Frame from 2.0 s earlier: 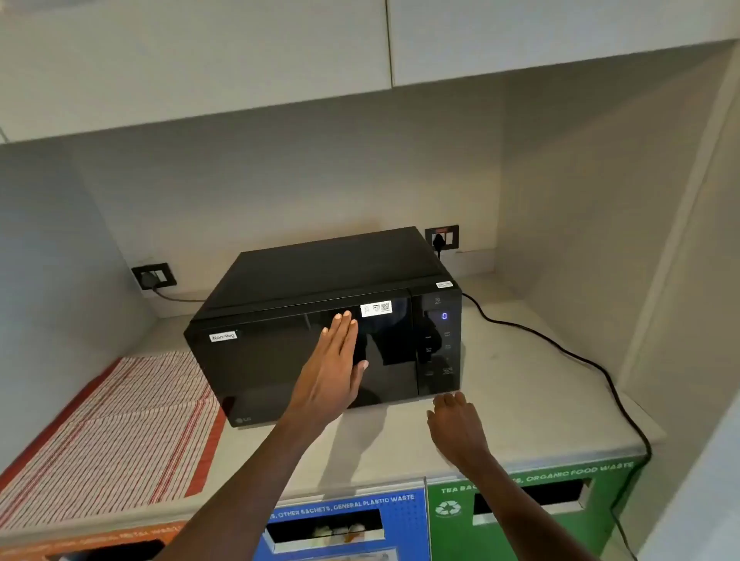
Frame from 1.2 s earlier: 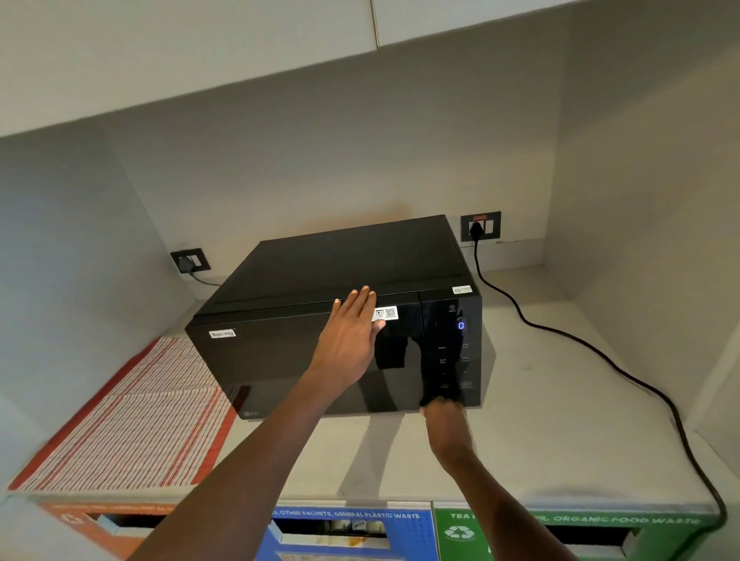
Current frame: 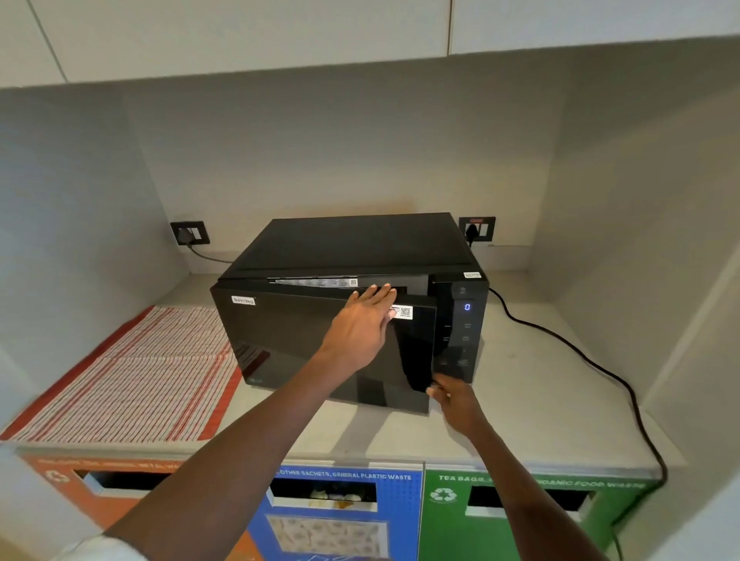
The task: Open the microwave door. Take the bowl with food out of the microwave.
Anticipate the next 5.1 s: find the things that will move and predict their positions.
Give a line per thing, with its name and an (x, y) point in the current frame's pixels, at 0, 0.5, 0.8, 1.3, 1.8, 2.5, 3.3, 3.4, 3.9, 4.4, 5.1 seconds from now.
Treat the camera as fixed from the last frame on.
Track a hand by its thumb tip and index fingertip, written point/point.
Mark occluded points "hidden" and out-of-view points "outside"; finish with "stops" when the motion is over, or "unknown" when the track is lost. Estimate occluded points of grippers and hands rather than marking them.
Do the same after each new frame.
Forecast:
black microwave door: (327, 349) (308, 377) (284, 405) (243, 440) (173, 458) (171, 419) stops
glass bowl of orange food: hidden hidden hidden (336, 324) (336, 324) (336, 324) (336, 323) (336, 324) (334, 334) (310, 340) (218, 296)
left hand: (389, 309)/(393, 285) (365, 341)/(371, 326) (325, 341)/(327, 354) (257, 363)/(258, 362) (234, 368)/(216, 355) (298, 334)/(296, 344) (315, 322)/(322, 325) (314, 325)/(321, 328) (311, 331)/(309, 335) (279, 339)/(274, 342) (173, 289)/(166, 293)
right hand: (435, 388)/(430, 387) (420, 410)/(412, 414) (391, 454)/(387, 460) (346, 457)/(348, 468) (355, 404)/(352, 409) (368, 330)/(369, 345) (353, 316)/(356, 327) (353, 317)/(356, 324) (353, 325)/(357, 341) (329, 321)/(339, 341) (248, 269)/(260, 293)

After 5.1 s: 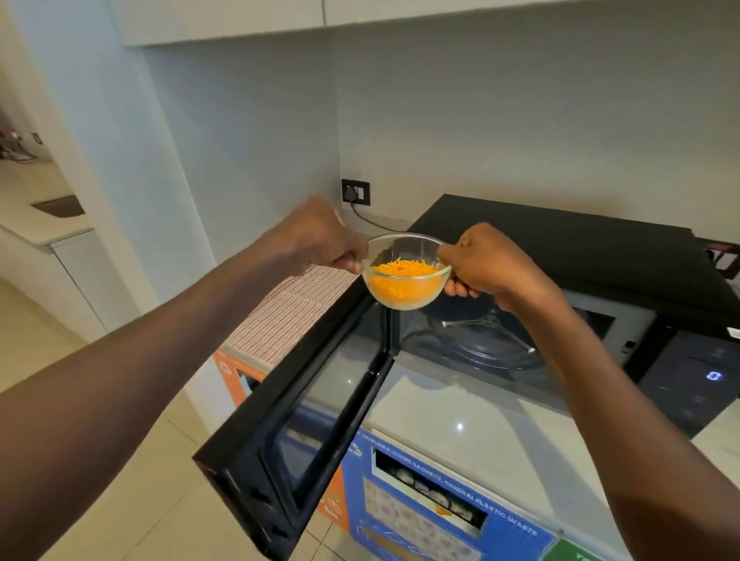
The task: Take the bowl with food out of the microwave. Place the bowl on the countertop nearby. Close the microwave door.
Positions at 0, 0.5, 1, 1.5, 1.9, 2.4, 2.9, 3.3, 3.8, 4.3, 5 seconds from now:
black microwave door: (320, 405) (320, 405) (320, 405) (320, 405) (320, 405) (320, 405) (320, 405) (320, 405) (350, 394) (402, 406) (481, 378)
glass bowl of orange food: (405, 273) (296, 250) (278, 279) (290, 304) (296, 317) stops
left hand: (365, 255)/(357, 257) (261, 234)/(255, 237) (255, 267)/(244, 270) (269, 304)/(260, 303) (273, 310)/(269, 312) (268, 316)/(259, 320) (269, 290)/(261, 303) (307, 311)/(307, 308) (331, 337)/(338, 313) (385, 341)/(388, 284) (499, 333)/(503, 300)
right hand: (443, 253)/(445, 281) (321, 243)/(320, 245) (297, 270)/(294, 271) (305, 295)/(300, 294) (305, 311)/(308, 310) (296, 313)/(304, 310) (304, 291)/(306, 288) (325, 277)/(332, 281) (327, 290)/(343, 297) (388, 324)/(400, 336) (578, 370)/(574, 358)

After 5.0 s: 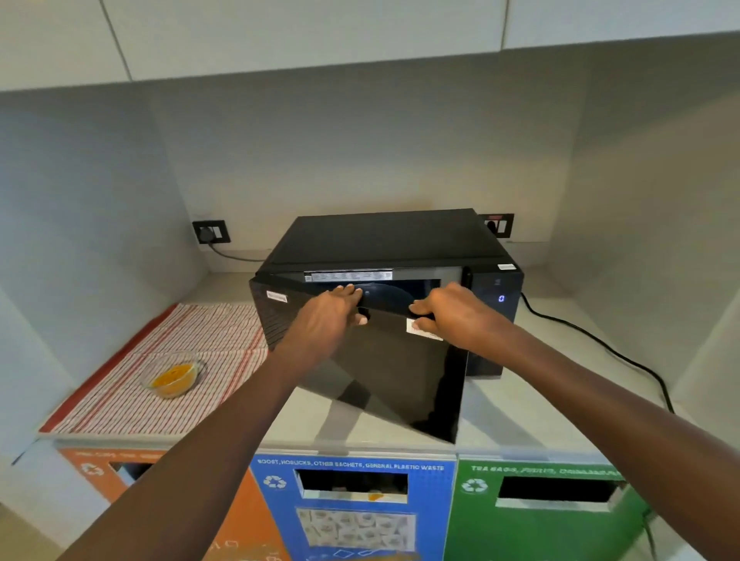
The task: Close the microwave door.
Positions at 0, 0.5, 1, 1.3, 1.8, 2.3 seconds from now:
black microwave door: (361, 355) (360, 334) (356, 330) stops
left hand: (362, 314)/(359, 287) (369, 293)/(365, 277) (368, 286)/(367, 260) stops
right hand: (418, 319)/(415, 313) (469, 307)/(469, 290) (462, 301)/(464, 271) (462, 299)/(463, 265) stops

